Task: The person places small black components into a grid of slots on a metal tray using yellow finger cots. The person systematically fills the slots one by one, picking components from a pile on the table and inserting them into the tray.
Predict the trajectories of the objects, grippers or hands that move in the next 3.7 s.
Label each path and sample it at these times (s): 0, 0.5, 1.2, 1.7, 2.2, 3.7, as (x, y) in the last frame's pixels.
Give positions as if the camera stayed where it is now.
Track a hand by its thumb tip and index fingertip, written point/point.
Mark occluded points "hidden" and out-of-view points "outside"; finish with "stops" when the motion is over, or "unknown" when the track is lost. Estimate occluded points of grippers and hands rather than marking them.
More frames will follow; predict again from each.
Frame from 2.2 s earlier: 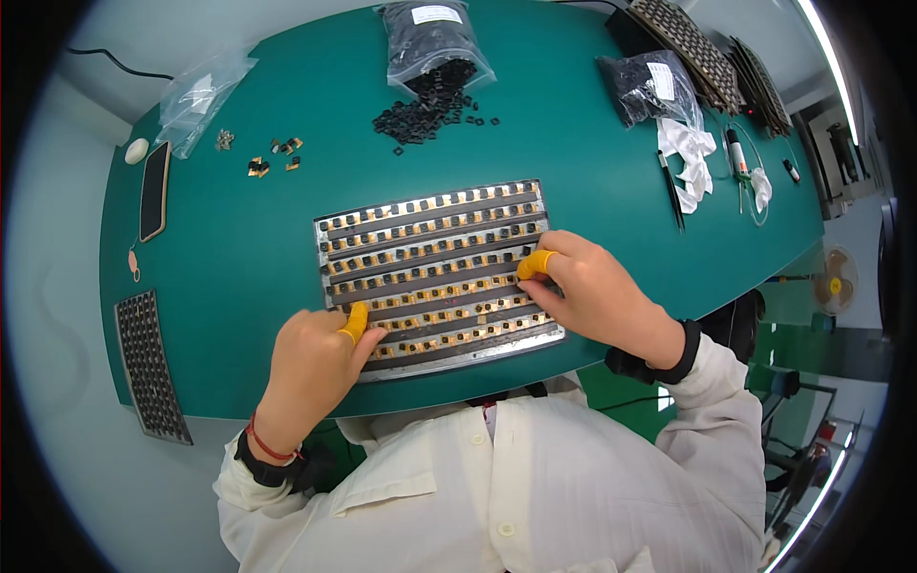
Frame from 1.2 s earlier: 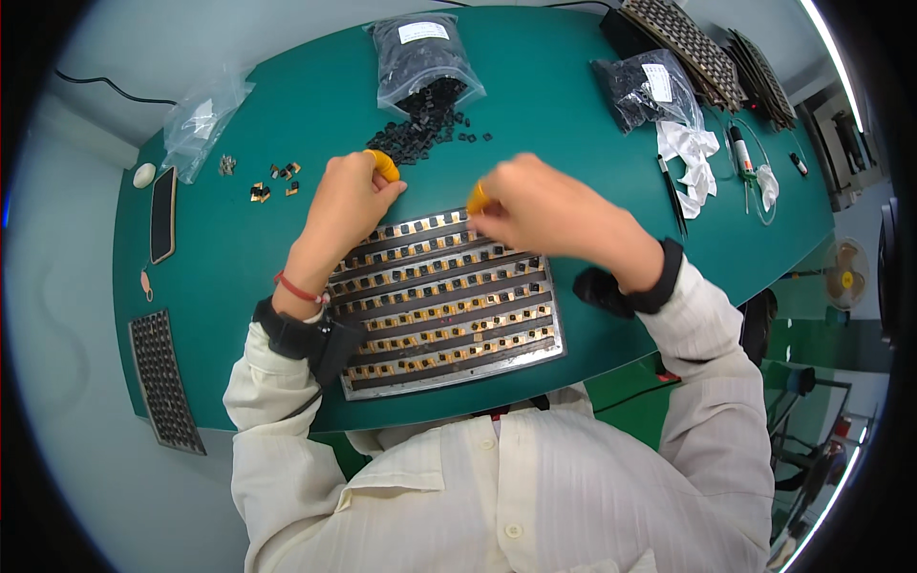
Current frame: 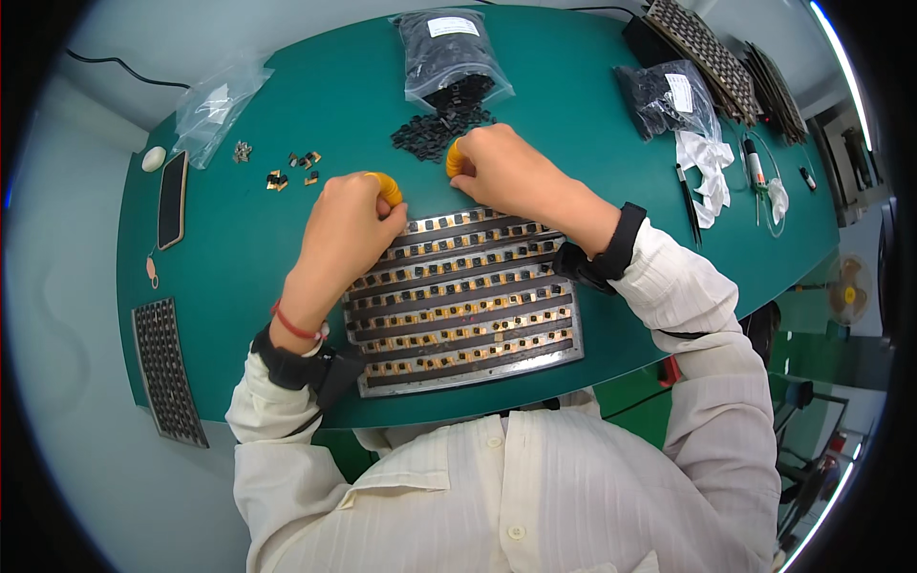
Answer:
small black square component: (401, 203) (393, 322) (398, 324) (410, 319) stops
small black square component: (451, 179) (485, 227) (507, 304) (511, 303) (509, 302) (520, 299)
left hand: (398, 208)/(390, 199) (395, 326)/(386, 316) (407, 343)/(367, 359) (377, 234)/(365, 212) (385, 146)/(377, 153) (415, 195)/(402, 182)
right hand: (457, 181)/(458, 168) (493, 230)/(494, 218) (518, 313)/(532, 308) (520, 317)/(538, 314) (518, 322)/(540, 324) (488, 170)/(488, 163)

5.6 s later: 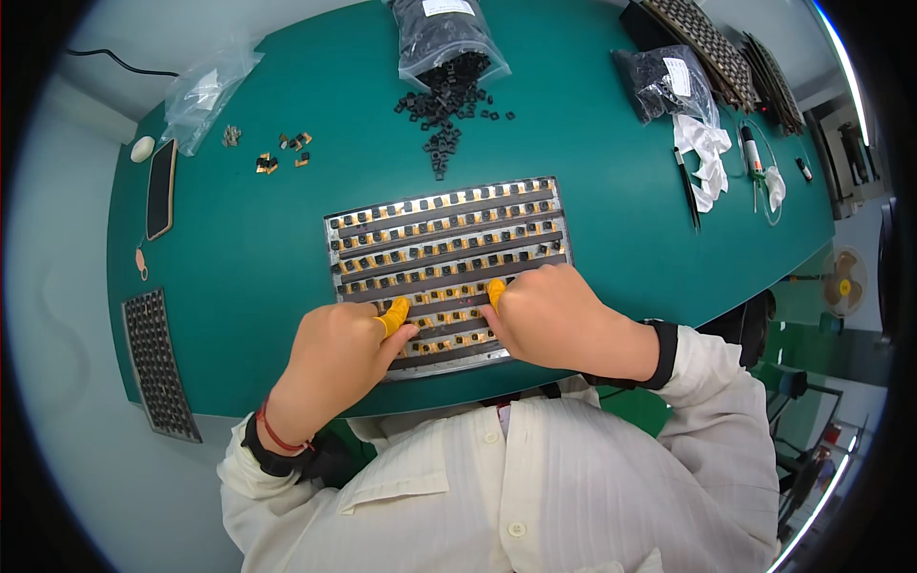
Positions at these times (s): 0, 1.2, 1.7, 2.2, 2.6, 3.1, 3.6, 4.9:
small black square component: hidden (394, 167) (408, 176) (416, 283) (425, 307) (428, 301) stops
small black square component: hidden (444, 172) (446, 168) (456, 191) (481, 285) (481, 287) (490, 283) (490, 283)
small black square component: hidden hidden hidden hidden hidden hidden (431, 175) (408, 176)
left hand: (404, 337)/(372, 337) (392, 174)/(384, 168) (409, 182)/(398, 175) (416, 292)/(403, 279) (425, 313)/(408, 314) (424, 289)/(395, 287) (435, 180)/(415, 176) (408, 182)/(397, 182)
right hand: (486, 315)/(522, 321) (457, 167)/(451, 158) (452, 171)/(454, 155) (465, 197)/(467, 181) (493, 291)/(503, 279) (477, 321)/(506, 320) (480, 183)/(486, 174) (456, 176)/(462, 161)

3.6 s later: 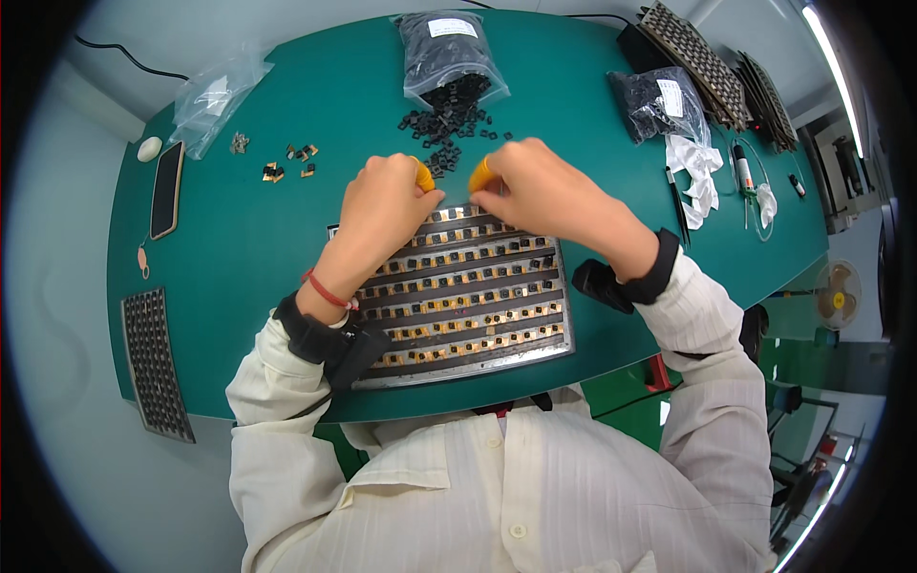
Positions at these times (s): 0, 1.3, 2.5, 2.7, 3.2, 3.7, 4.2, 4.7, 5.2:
small black square component: (433, 191) (411, 191) (434, 305) (442, 304) (442, 304) (442, 304) (442, 304) hidden hidden
small black square component: hidden (449, 188) (459, 299) (462, 299) (465, 299) (469, 299) (473, 299) (473, 299) hidden
small black square component: hidden hidden hidden hidden (428, 186) (403, 180) (416, 187) (434, 251) (450, 309)
small black square component: hidden hidden hidden hidden hidden hidden (440, 174) (443, 175) (533, 255)
left hand: (436, 195)/(417, 191) (410, 197)/(400, 196) (445, 326)/(402, 327) (424, 242)/(405, 235) (429, 190)/(414, 182) (400, 189)/(393, 173) (413, 193)/(401, 190) (433, 259)/(423, 250) (453, 312)/(433, 309)
right hand: (480, 200)/(485, 191) (456, 193)/(462, 178) (470, 331)/(491, 322) (499, 341)/(498, 339) (480, 327)/(505, 326) (484, 326)/(507, 320) (450, 178)/(447, 163) (451, 178)/(450, 167) (543, 264)/(545, 252)

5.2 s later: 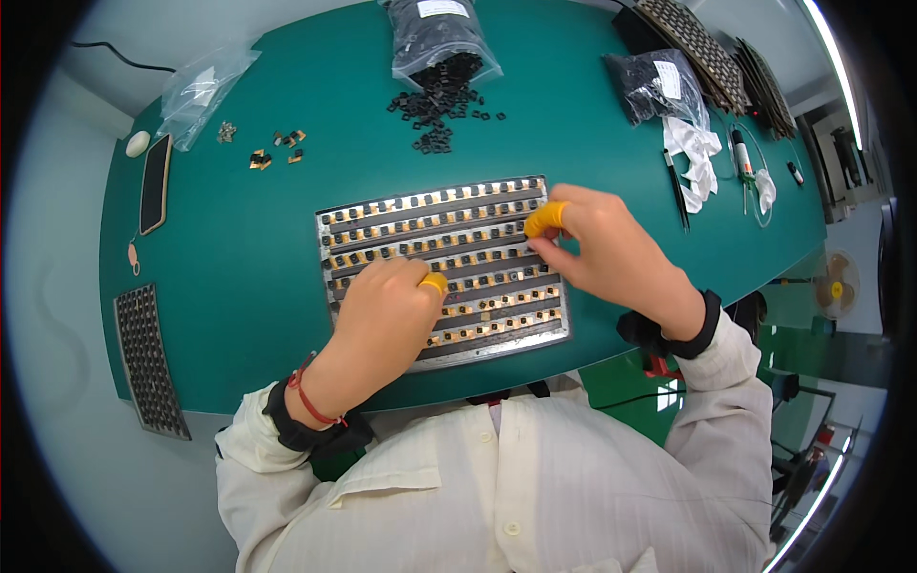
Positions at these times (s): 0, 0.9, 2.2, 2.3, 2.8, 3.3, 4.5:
small black square component: (527, 238) (545, 292) hidden hidden hidden hidden hidden
small black square component: hidden hidden hidden (394, 149) (408, 151) (348, 269) (342, 331)
small black square component: hidden hidden (439, 155) (444, 160) (468, 153) (459, 154) (529, 297)
left hand: (445, 298)/(426, 295) (441, 307)/(413, 309) (384, 169)/(377, 151) (392, 165)/(385, 145) (405, 155)/(396, 147) (340, 277)/(333, 264) (348, 351)/(314, 360)
right hand: (538, 247)/(539, 235) (543, 315)/(571, 327) (445, 157)/(446, 144) (455, 161)/(449, 151) (482, 158)/(477, 144) (465, 156)/(467, 145) (532, 312)/(554, 311)

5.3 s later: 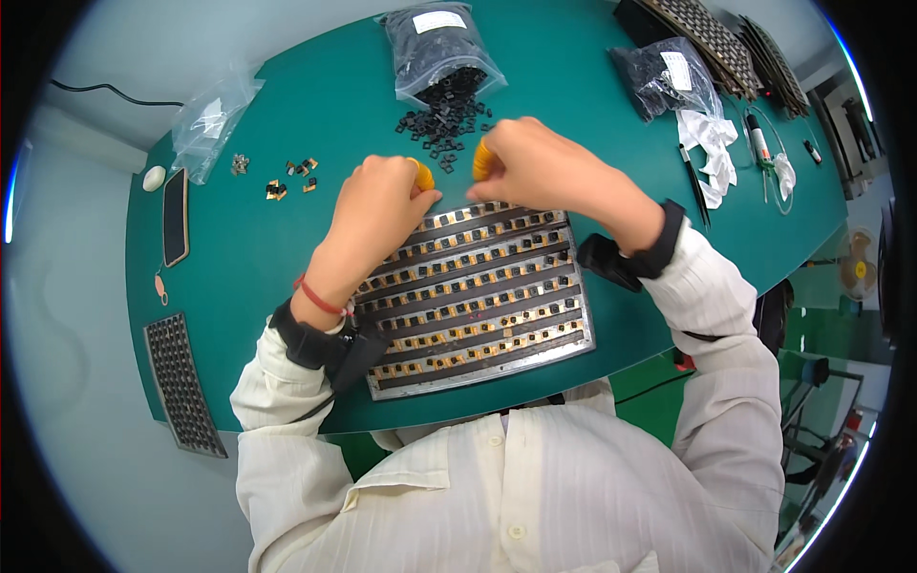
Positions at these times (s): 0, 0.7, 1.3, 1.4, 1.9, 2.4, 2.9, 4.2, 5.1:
small black square component: (433, 191) (403, 190) (395, 197) (389, 214) (381, 348) (379, 350) (377, 352) hidden hidden
small black square component: hidden (459, 163) (453, 184) (452, 184) (513, 253) (538, 311) (539, 312) hidden hidden
small black square component: hidden hidden hidden hidden hidden hidden hidden (400, 180) (393, 198)
left hand: (436, 196)/(421, 193) (404, 196)/(393, 187) (391, 202)/(382, 195) (387, 216)/(380, 209) (379, 354)/(371, 343) (393, 376)/(369, 383) (390, 293)/(370, 290) (402, 192)/(390, 180) (384, 206)/(379, 195)
right hand: (478, 198)/(495, 180) (469, 163)/(465, 153) (461, 183)/(463, 174) (461, 183)/(463, 174) (524, 257)/(529, 245) (549, 317)/(557, 305) (534, 342)/(567, 348) (452, 156)/(441, 143) (478, 174)/(478, 165)

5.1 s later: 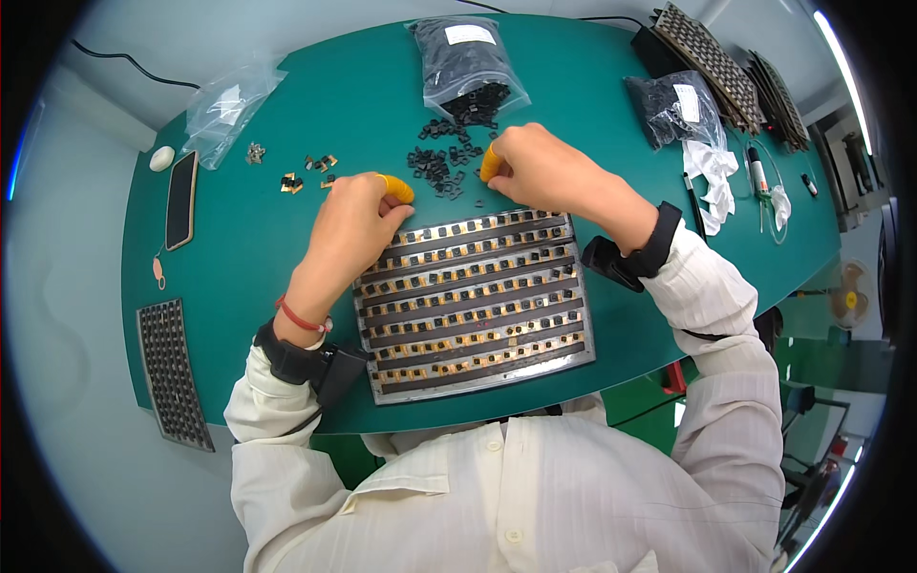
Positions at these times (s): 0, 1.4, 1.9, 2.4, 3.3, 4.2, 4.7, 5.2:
small black square component: (411, 202) (402, 346) hidden hidden hidden hidden hidden hidden
small black square component: (484, 182) (533, 319) (529, 327) (544, 323) hidden hidden hidden hidden
small black square component: hidden hidden hidden (439, 188) (381, 211) (419, 343) stops
small black square component: hidden hidden hidden hidden (462, 192) (474, 218) (521, 328) (514, 329)
left hand: (402, 208)/(398, 197) (406, 367)/(383, 363) (415, 347)/(378, 341) (437, 195)/(424, 183) (376, 218)/(369, 210) (416, 351)/(408, 338) (435, 380)/(400, 386) (426, 305)/(401, 297)
right hand: (497, 187)/(497, 178) (543, 325)/(549, 314) (534, 349)/(556, 348) (527, 274)/(542, 270) (470, 194)/(469, 181) (482, 221)/(487, 210) (530, 336)/(539, 322) (516, 363)/(525, 366)

